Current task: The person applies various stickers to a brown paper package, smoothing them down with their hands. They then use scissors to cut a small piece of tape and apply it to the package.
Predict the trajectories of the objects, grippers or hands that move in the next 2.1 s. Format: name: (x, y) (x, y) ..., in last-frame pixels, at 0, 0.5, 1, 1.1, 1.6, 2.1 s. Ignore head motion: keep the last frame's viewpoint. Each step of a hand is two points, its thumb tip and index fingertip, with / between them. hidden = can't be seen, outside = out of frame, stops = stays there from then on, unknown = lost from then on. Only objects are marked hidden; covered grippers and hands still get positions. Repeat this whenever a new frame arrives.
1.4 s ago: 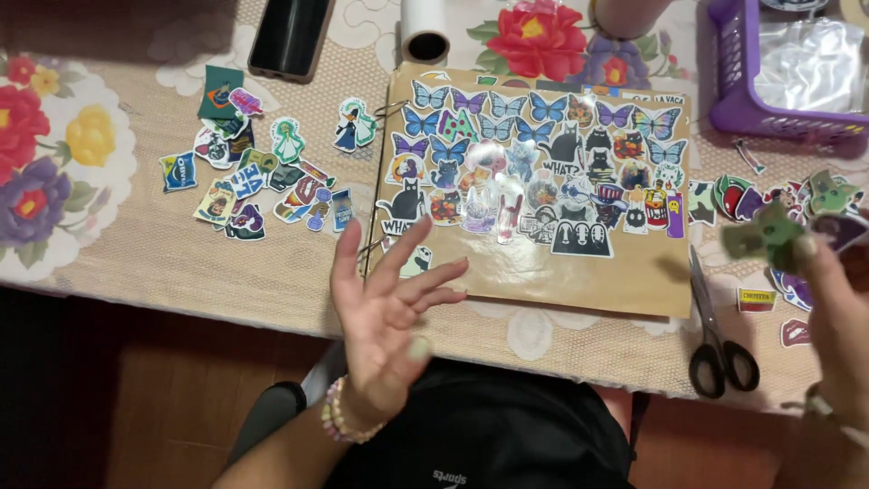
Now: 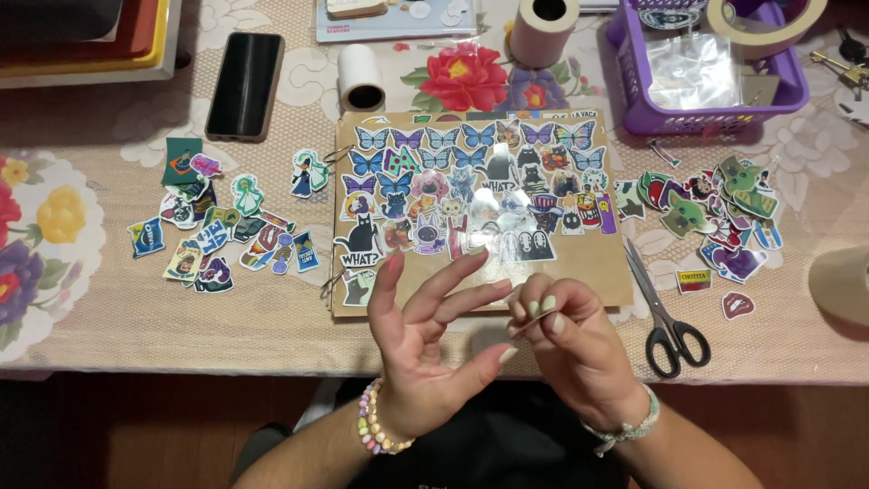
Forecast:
purple die-cut sticker: (535, 322) (497, 302) (505, 304) (504, 306) (507, 347) (720, 244)
left hand: (507, 353)/(404, 260) (482, 307)/(365, 229) (482, 310)/(389, 206) (484, 308)/(392, 206) (401, 292)/(307, 226) (239, 269)/(201, 223)
right hand: (549, 318)/(548, 314) (501, 327)/(499, 310) (516, 317)/(519, 311) (516, 320)/(519, 313) (540, 358)/(538, 352) (697, 237)/(703, 219)

